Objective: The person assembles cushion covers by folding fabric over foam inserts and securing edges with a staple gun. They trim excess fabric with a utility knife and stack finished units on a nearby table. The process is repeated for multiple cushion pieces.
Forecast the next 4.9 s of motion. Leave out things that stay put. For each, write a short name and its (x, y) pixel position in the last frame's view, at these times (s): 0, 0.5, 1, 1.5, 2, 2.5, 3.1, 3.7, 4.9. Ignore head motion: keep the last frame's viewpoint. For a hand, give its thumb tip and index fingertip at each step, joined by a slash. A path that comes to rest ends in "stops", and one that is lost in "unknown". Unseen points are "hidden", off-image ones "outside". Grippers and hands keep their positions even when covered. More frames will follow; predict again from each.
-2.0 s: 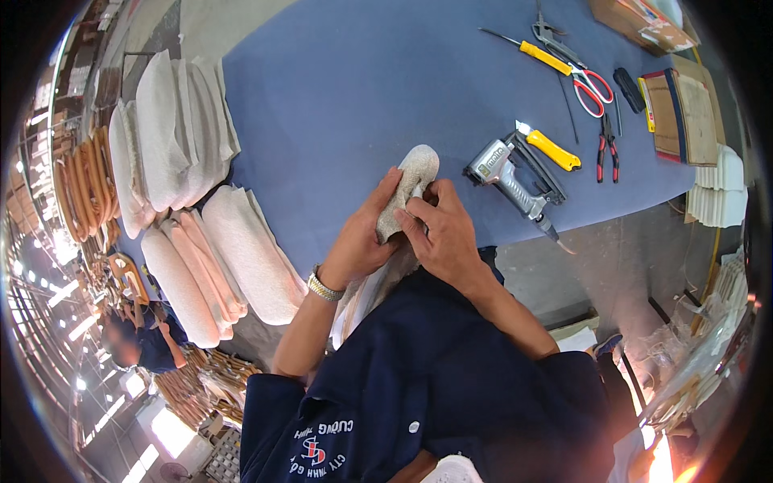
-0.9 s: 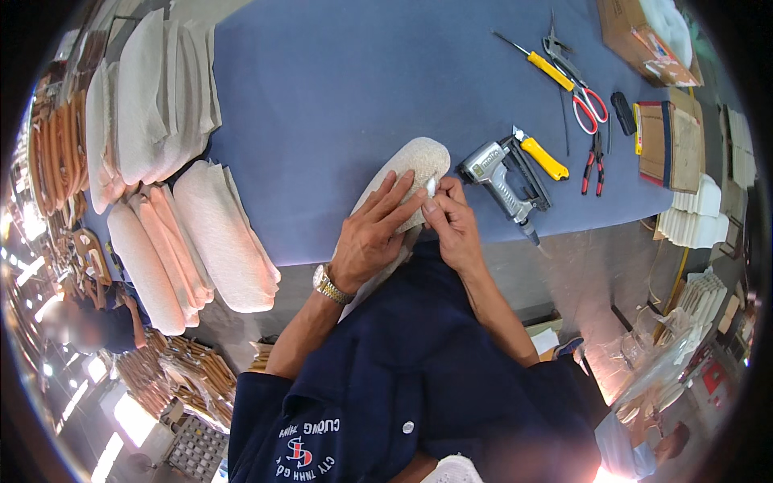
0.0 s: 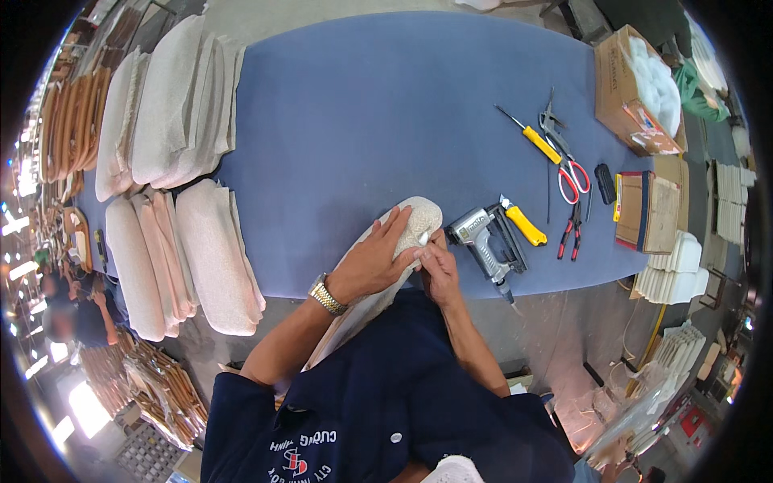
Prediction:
beige fabric-covered curved cushion: (368, 272) (370, 267) (368, 271) (367, 266) (366, 261) (366, 265) (361, 276) (371, 264) (347, 194)
silver pneumatic staple gun: (486, 239) (484, 235) (490, 287) (465, 290) (465, 291) (462, 283) (476, 248) (464, 273) (464, 273)
left hand: (416, 251)/(403, 206) (426, 257)/(407, 212) (431, 258)/(411, 216) (421, 265)/(410, 214) (418, 271)/(414, 214) (419, 264)/(413, 212) (435, 257)/(411, 213) (308, 311)/(326, 303) (333, 240)/(334, 236)
right hand: (423, 251)/(410, 262) (484, 265)/(498, 241) (472, 298)/(484, 263) (448, 303)/(462, 263) (448, 297)/(458, 257) (449, 291)/(457, 254) (476, 261)/(492, 232) (437, 184)/(435, 177) (343, 243)/(367, 264)

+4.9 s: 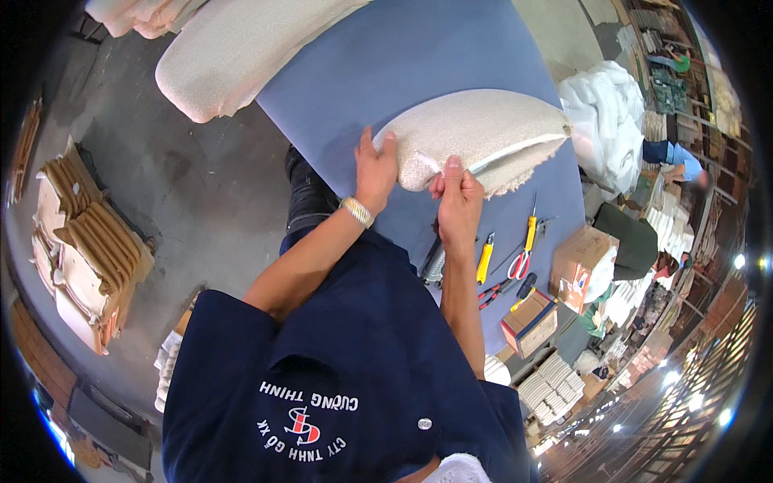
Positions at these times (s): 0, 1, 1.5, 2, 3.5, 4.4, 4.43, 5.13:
beige fabric-covered curved cushion: (473, 135) (473, 130) (473, 134) (412, 167) (413, 110) (377, 121) (376, 121) (376, 134)
left hand: (388, 135)/(374, 130) (412, 182)/(415, 148) (405, 189)/(428, 166) (326, 182)/(340, 164) (405, 94)/(433, 60) (325, 168)/(337, 158) stops
right hand: (452, 160)/(437, 190) (442, 162)/(428, 188) (445, 167)/(437, 194) (343, 215)/(329, 217) (398, 150)/(391, 161) (369, 160)/(348, 172) (367, 161)/(347, 173) (349, 167)/(336, 170)

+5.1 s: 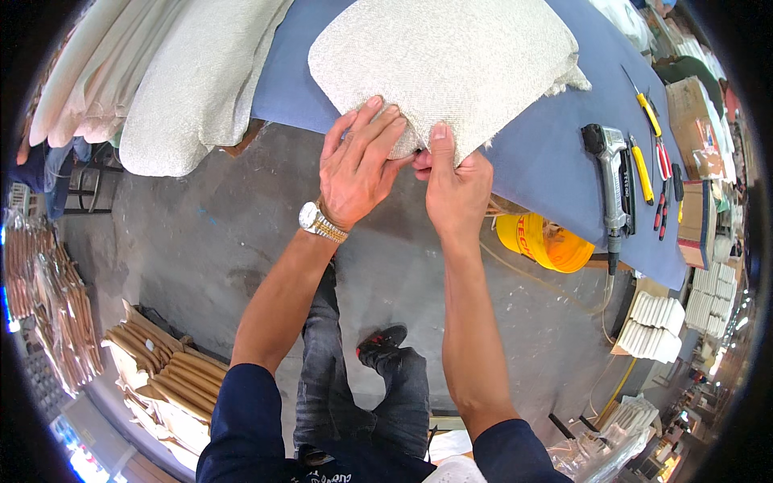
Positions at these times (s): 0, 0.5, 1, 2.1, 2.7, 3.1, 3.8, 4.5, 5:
beige fabric-covered curved cushion: (441, 63) (444, 61) (452, 33) outside outside outside outside stops
left hand: (399, 152)/(404, 120) (399, 153)/(411, 133) (402, 137)/(413, 108) (379, 41)/(322, 5) (418, 57)/outside (449, 73)/(370, 26) (456, 56)/(372, 36) (470, 72)/(399, 49) (456, 64)/(399, 26)
right hand: (437, 126)/(421, 149) (443, 125)/(421, 136) (441, 98)/(435, 112) outside outside/(414, 9) (444, 17)/(430, 40) (469, 29)/(455, 58) outside/(483, 11) outside/(475, 12)

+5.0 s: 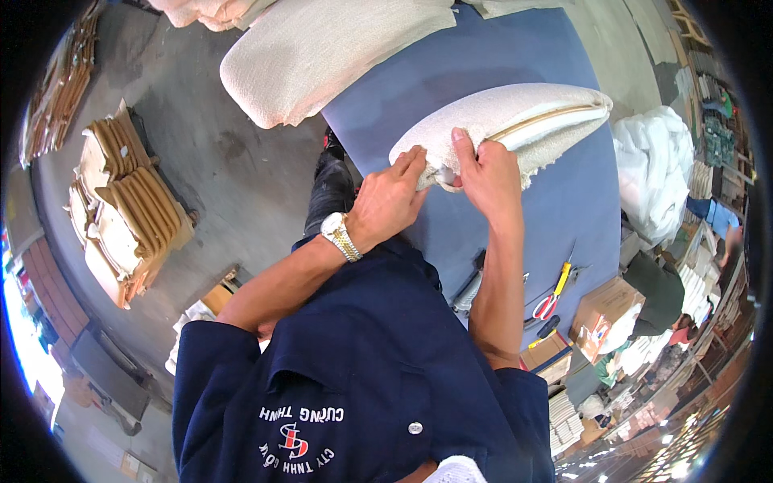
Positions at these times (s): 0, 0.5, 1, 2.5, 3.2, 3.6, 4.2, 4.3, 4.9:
beige fabric-covered curved cushion: (501, 130) (516, 124) (509, 122) (506, 137) (509, 137) (500, 145) (499, 153) (498, 154) (503, 162)
silver pneumatic staple gun: (471, 284) (475, 280) (478, 277) (456, 211) (455, 216) (467, 239) (459, 290) stops
left hand: (426, 189)/(421, 149) (416, 179)/(415, 139) (409, 167)/(413, 128) (410, 178)/(425, 140) (411, 181)/(415, 134) (424, 194)/(424, 144) (434, 213)/(440, 179) (434, 212)/(440, 183) (440, 213)/(436, 168)
right hand: (456, 130)/(463, 174) (441, 121)/(448, 154) (479, 269)/(504, 261) (445, 220)/(453, 174) (439, 222)/(455, 181) (451, 240)/(473, 208) (482, 207)/(466, 214) (477, 192)/(459, 210) (458, 194)/(453, 217)

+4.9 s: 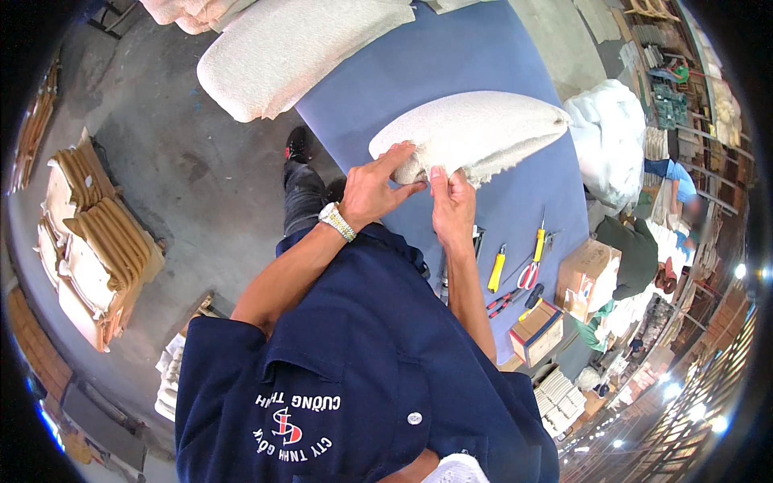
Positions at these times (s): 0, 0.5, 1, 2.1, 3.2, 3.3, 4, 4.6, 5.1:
silver pneumatic staple gun: (459, 260) (459, 260) (459, 260) (459, 260) (459, 238) (473, 245) (454, 209) (448, 215) (452, 192)
left hand: (418, 190)/(409, 148) (417, 187)/(416, 164) (417, 176)/(412, 146) (417, 166)/(394, 122) (416, 175)/(403, 124) (417, 176)/(405, 126) (407, 191)/(406, 131) (392, 201)/(424, 151) (392, 174)/(412, 123)
right hand: (434, 167)/(431, 190) (435, 157)/(430, 182) (425, 164)/(422, 167) (417, 168)/(410, 162) (452, 252)/(479, 225) (459, 247)/(486, 222) (437, 228)/(448, 183) (431, 230)/(441, 187) (424, 213)/(442, 167)

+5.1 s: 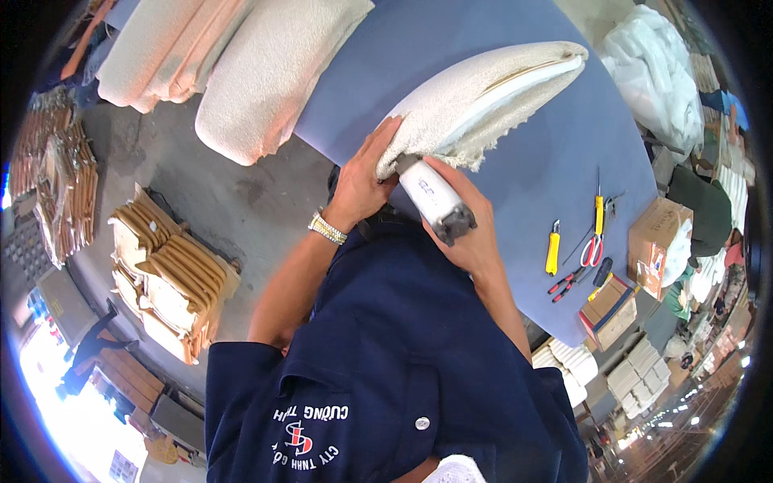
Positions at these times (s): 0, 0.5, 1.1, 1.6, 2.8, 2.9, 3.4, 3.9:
beige fabric-covered curved cushion: (481, 103) (472, 119) (442, 127) (453, 187) (478, 184) (479, 184) (464, 175) (461, 171)
silver pneumatic staple gun: (432, 197) (536, 225) (546, 237) (546, 237) (541, 229) (538, 225) (543, 237) (537, 238)
left hand: (399, 175)/(398, 119) (385, 182)/(409, 141) (333, 193)/(363, 158) (350, 193)/(364, 163) (500, 181)/(509, 142) (503, 182)/(511, 144) (501, 193)/(514, 153) (495, 201)/(515, 160)
right hand: (428, 215)/(433, 163) (522, 219)/(538, 209) (520, 141)/(507, 153) (522, 194)/(503, 203) (508, 231)/(532, 231) (506, 230)/(536, 228) (506, 244)/(522, 227) (503, 248)/(516, 234)

